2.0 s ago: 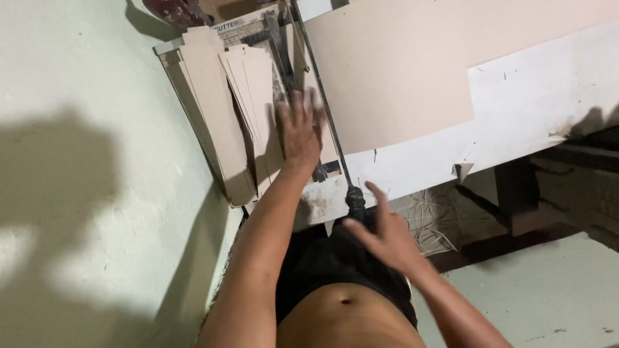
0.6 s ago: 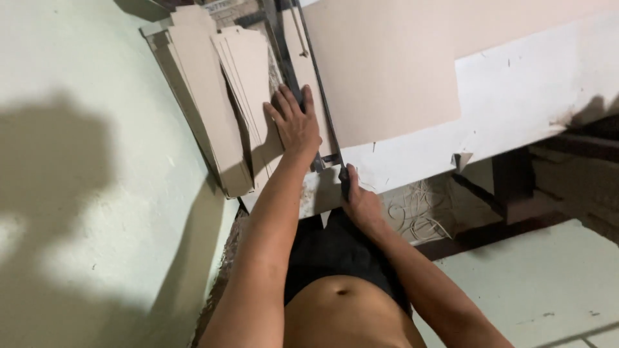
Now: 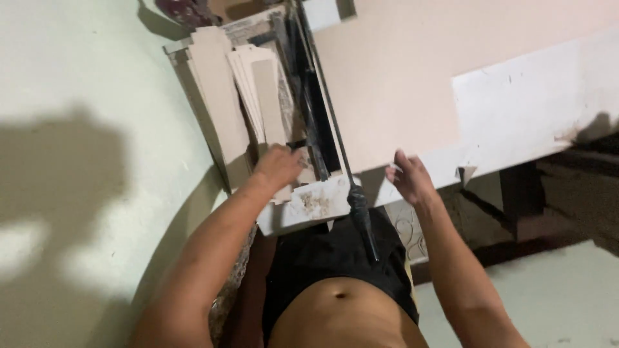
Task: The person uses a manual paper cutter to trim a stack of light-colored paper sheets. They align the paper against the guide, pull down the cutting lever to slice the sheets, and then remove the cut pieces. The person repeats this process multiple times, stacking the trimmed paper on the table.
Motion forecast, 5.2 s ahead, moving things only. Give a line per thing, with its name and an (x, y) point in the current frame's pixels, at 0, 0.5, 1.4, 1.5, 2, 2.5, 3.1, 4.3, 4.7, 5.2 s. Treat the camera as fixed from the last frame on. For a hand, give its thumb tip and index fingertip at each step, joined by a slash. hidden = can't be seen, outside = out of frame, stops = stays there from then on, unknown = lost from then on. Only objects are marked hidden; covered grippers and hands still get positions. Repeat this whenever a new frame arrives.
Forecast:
beige paper sheet: (387, 87) (368, 83) (376, 79) (376, 79) (361, 82) (360, 84) (360, 80) (351, 86) (351, 87) (349, 82)
left hand: (290, 168)/(291, 171) (322, 142)/(309, 95) (331, 135)/(329, 113) (330, 146)/(332, 137) (307, 144)/(314, 124) (318, 138)/(307, 91) (320, 140)/(306, 90) (326, 146)/(313, 99) (328, 147)/(311, 101) (321, 149)/(309, 99)
right hand: (396, 154)/(401, 159) (366, 150)/(367, 168) (364, 212)/(380, 182) (384, 188)/(385, 170) (376, 149)/(378, 150) (347, 145)/(344, 155) (341, 221)/(359, 182) (365, 150)/(363, 154) (364, 149)/(360, 157) (332, 220)/(356, 180)

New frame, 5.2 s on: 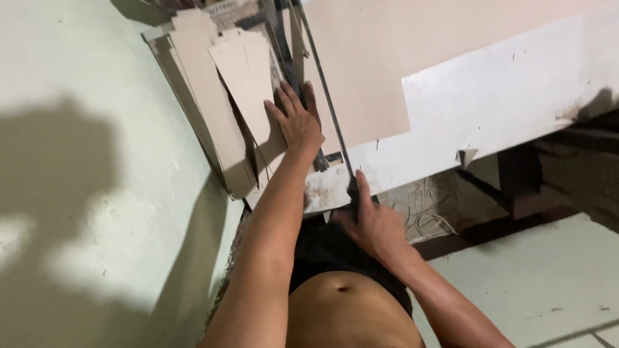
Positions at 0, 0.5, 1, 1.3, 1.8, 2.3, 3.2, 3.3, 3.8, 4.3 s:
black paper cutter lever: (341, 140) (332, 126) (341, 140) (341, 140) (341, 140) (341, 140) (341, 140) (341, 140) (336, 131) (338, 141)
beige paper sheet: (348, 72) (360, 75) (360, 75) (346, 82) (341, 72) (349, 71) (329, 80) (331, 79) (335, 83) (335, 78)
left hand: (320, 144)/(306, 92) (321, 146)/(308, 92) (302, 168)/(304, 171) (321, 138)/(310, 118) (323, 141)/(307, 89) (327, 140)/(332, 107) (324, 144)/(304, 101) (322, 142)/(303, 99) (324, 146)/(311, 93) (308, 176)/(314, 172)
right hand: (336, 220)/(359, 177) (349, 201)/(354, 170) (405, 126)/(419, 105) (392, 136)/(397, 115) (352, 204)/(377, 156) (351, 208)/(368, 173) (371, 144)/(372, 120) (367, 149)/(373, 127) (346, 202)/(357, 170) (351, 143)/(376, 126)

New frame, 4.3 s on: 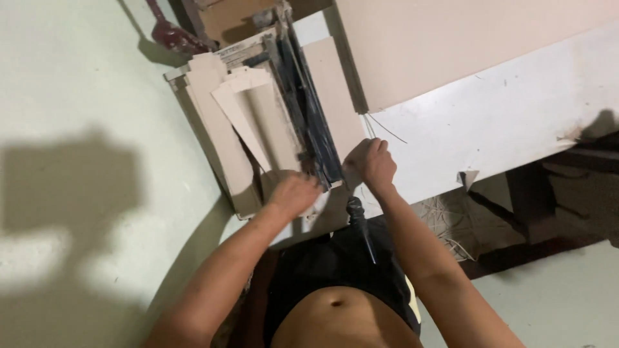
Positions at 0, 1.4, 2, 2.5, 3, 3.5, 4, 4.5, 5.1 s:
beige paper sheet: (334, 102) (318, 111) (321, 106) (332, 107) (325, 102) (339, 106) (313, 110) (312, 110) (312, 123)
beige paper strip: hidden hidden hidden (313, 102) (309, 106) (282, 138) hidden hidden hidden
left hand: (309, 193)/(315, 189) (323, 159)/(308, 128) (322, 158)/(308, 123) (325, 150)/(317, 122) (326, 158)/(332, 155) (309, 200)/(309, 205) (309, 168)/(312, 158) (321, 157)/(303, 119) (321, 158)/(306, 113)
right hand: (351, 162)/(374, 145) (356, 167)/(351, 144) (335, 228)/(359, 189) (343, 229)/(360, 194) (348, 159)/(356, 145) (353, 156)/(356, 141) (339, 150)/(332, 148) (347, 162)/(340, 155) (351, 219)/(360, 187)

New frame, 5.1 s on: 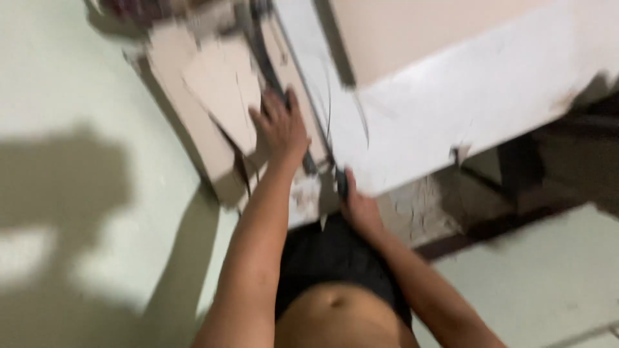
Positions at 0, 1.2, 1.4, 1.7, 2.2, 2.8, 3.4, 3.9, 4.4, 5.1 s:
beige paper sheet: (295, 92) (266, 157) (250, 174) (230, 102) hidden hidden hidden hidden hidden hidden
fanned stack of paper strips: (224, 97) (224, 97) (224, 97) (224, 97) (224, 97) (224, 97) (224, 97) (224, 97) (237, 94) (248, 90)
thin paper trimmings: (359, 108) (359, 108) (359, 108) (333, 74) (345, 82) (449, 183) hidden hidden hidden hidden
left hand: (307, 131)/(287, 80) (282, 195)/(286, 189) (246, 181)/(244, 177) (212, 126)/(165, 106) (300, 259)/(288, 247) (287, 236)/(278, 224) (291, 258)/(282, 251) (320, 242)/(303, 234) (252, 143)/(208, 129) (252, 115)/(212, 117)
right hand: (343, 195)/(351, 160) (381, 162)/(376, 150) (361, 121)/(385, 104) (336, 106)/(365, 82) (375, 109)/(371, 96) (472, 212)/(469, 217) (491, 178)/(492, 168) (397, 143)/(380, 118) (239, 144)/(249, 123) (246, 109)/(253, 117)

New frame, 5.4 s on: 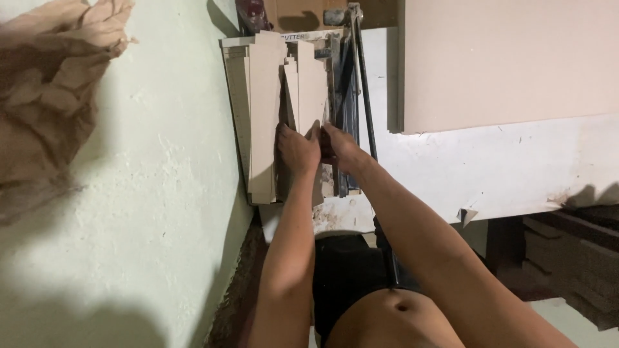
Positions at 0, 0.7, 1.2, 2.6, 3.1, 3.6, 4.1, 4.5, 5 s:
fanned stack of paper strips: (306, 116) (309, 117) (314, 125) (292, 133) (295, 176) (275, 145) (281, 144) (285, 143) (278, 143)
stack of long paper strips: (262, 118) (262, 118) (262, 118) (287, 133) (289, 175) (266, 145) (272, 144) (277, 144) (270, 145)
left hand: (318, 126)/(285, 126) (322, 128)/(302, 126) (316, 141)/(297, 128) (294, 151)/(266, 136) (313, 207)/(278, 196) (282, 176)/(252, 181) (305, 174)/(263, 153) (317, 164)/(264, 158) (303, 164)/(257, 153)
right hand: (321, 122)/(319, 134) (322, 108)/(320, 130) (351, 104)/(336, 117) (300, 125)/(303, 136) (296, 160)/(308, 163) (293, 137)/(299, 141) (292, 159)/(300, 150) (272, 167)/(256, 131) (267, 165)/(243, 137)

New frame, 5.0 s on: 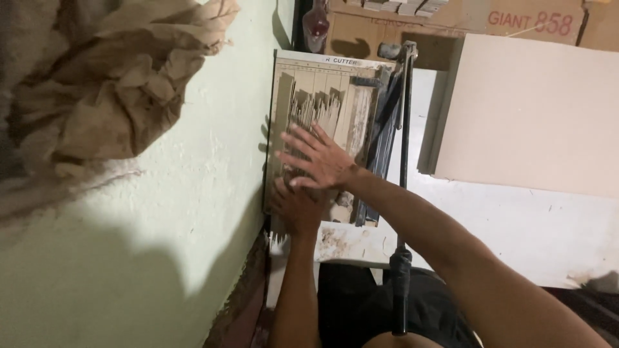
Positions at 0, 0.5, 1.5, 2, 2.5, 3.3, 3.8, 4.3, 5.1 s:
fanned stack of paper strips: (306, 159) (316, 165) (326, 177) (314, 170) (311, 167) (306, 168) (309, 158) (305, 157) (314, 151)
stack of long paper strips: (296, 159) (307, 163) (323, 159) (314, 153) (304, 158) (299, 162) (301, 153) (296, 153) (305, 145)
left hand: (327, 187)/(285, 166) (332, 200)/(291, 166) (348, 188)/(317, 146) (357, 200)/(296, 130) (338, 184)/(283, 148) (330, 179)/(300, 152) (329, 172)/(293, 151) (330, 177)/(288, 158) (330, 180)/(283, 147)
right hand: (293, 181)/(276, 148) (328, 158)/(349, 121) (335, 343)/(389, 221) (258, 287)/(274, 172) (325, 164)/(316, 92) (371, 167)/(391, 119) (304, 183)/(297, 146) (308, 174)/(296, 140) (338, 157)/(369, 92)

